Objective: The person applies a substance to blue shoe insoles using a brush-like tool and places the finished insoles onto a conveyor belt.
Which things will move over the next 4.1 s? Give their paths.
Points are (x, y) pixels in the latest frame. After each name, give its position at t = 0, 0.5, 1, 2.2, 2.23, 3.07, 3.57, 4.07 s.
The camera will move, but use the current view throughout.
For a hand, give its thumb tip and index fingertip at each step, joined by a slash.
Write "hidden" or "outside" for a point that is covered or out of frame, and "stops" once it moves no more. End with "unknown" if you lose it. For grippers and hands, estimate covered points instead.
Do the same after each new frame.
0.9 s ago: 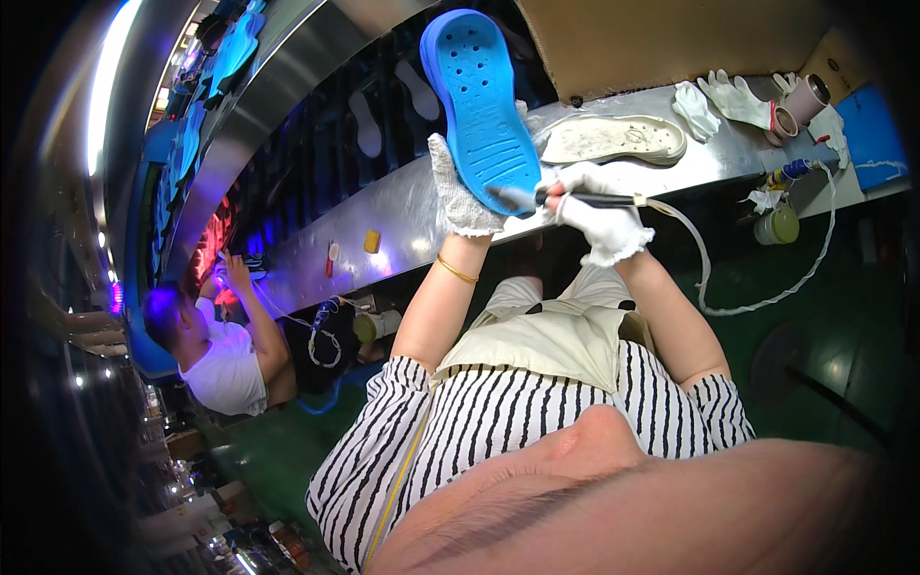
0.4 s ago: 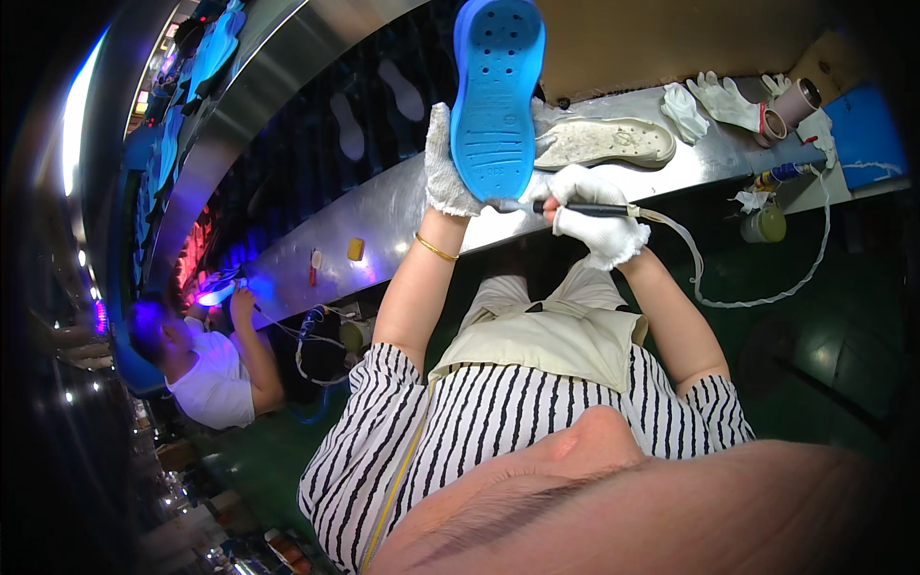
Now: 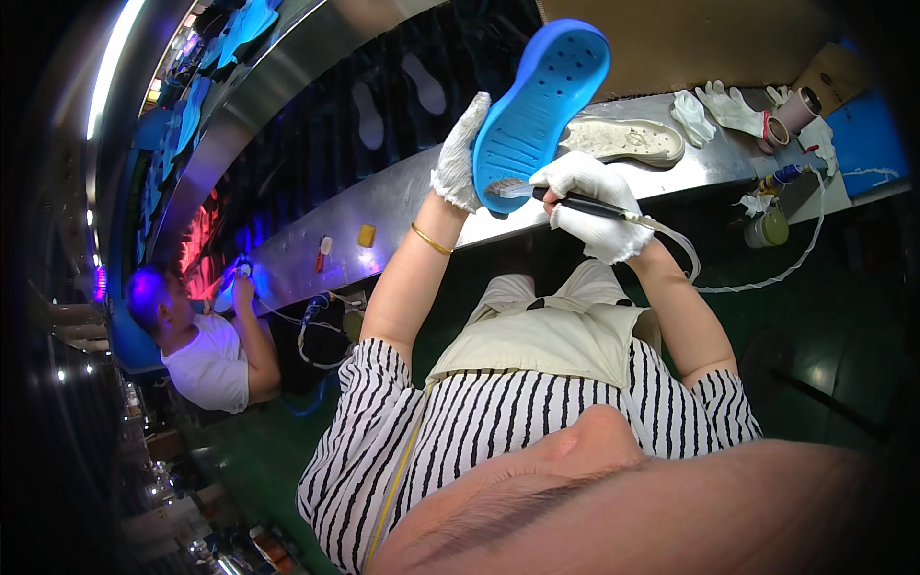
blue shoe insole: (535, 115) (537, 162) (528, 171) (489, 170) (492, 171) (502, 183) (493, 152) outside
black glue brush with hose: (571, 201) (557, 206) (565, 194) (559, 221) (548, 222) (553, 224) (599, 187) (657, 184)
left hand: (473, 96)/(536, 104) (506, 126)/(540, 151) (482, 135)/(534, 159) (431, 159)/(492, 154) (432, 160)/(492, 154) (468, 160)/(507, 162) (428, 139)/(484, 134) outside
right hand: (560, 212)/(558, 199) (543, 231)/(539, 215) (550, 206)/(545, 193) (550, 233)/(546, 225) (541, 235)/(539, 227) (538, 232)/(538, 218) (598, 179)/(592, 170) (673, 178)/(664, 167)

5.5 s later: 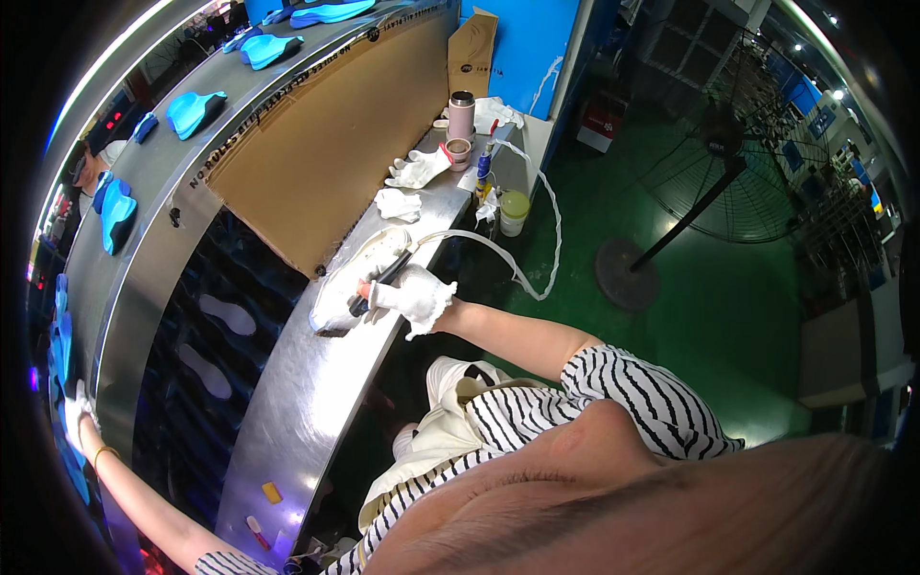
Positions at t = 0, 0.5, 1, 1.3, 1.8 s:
black glue brush with hose: (377, 285) (371, 304) (367, 318) (346, 351) (335, 390)
blue shoe insole: hidden (78, 373) (307, 484) (341, 442) (346, 409)
left hand: (82, 344)/(71, 335) (79, 404)/(75, 390) (195, 444)/(240, 466) (273, 448)/(307, 395) (291, 427)/(298, 386)
right hand: (363, 289)/(360, 298) (363, 320)/(360, 304) (360, 334)/(355, 317) (346, 364)/(340, 351) (328, 404)/(314, 389)

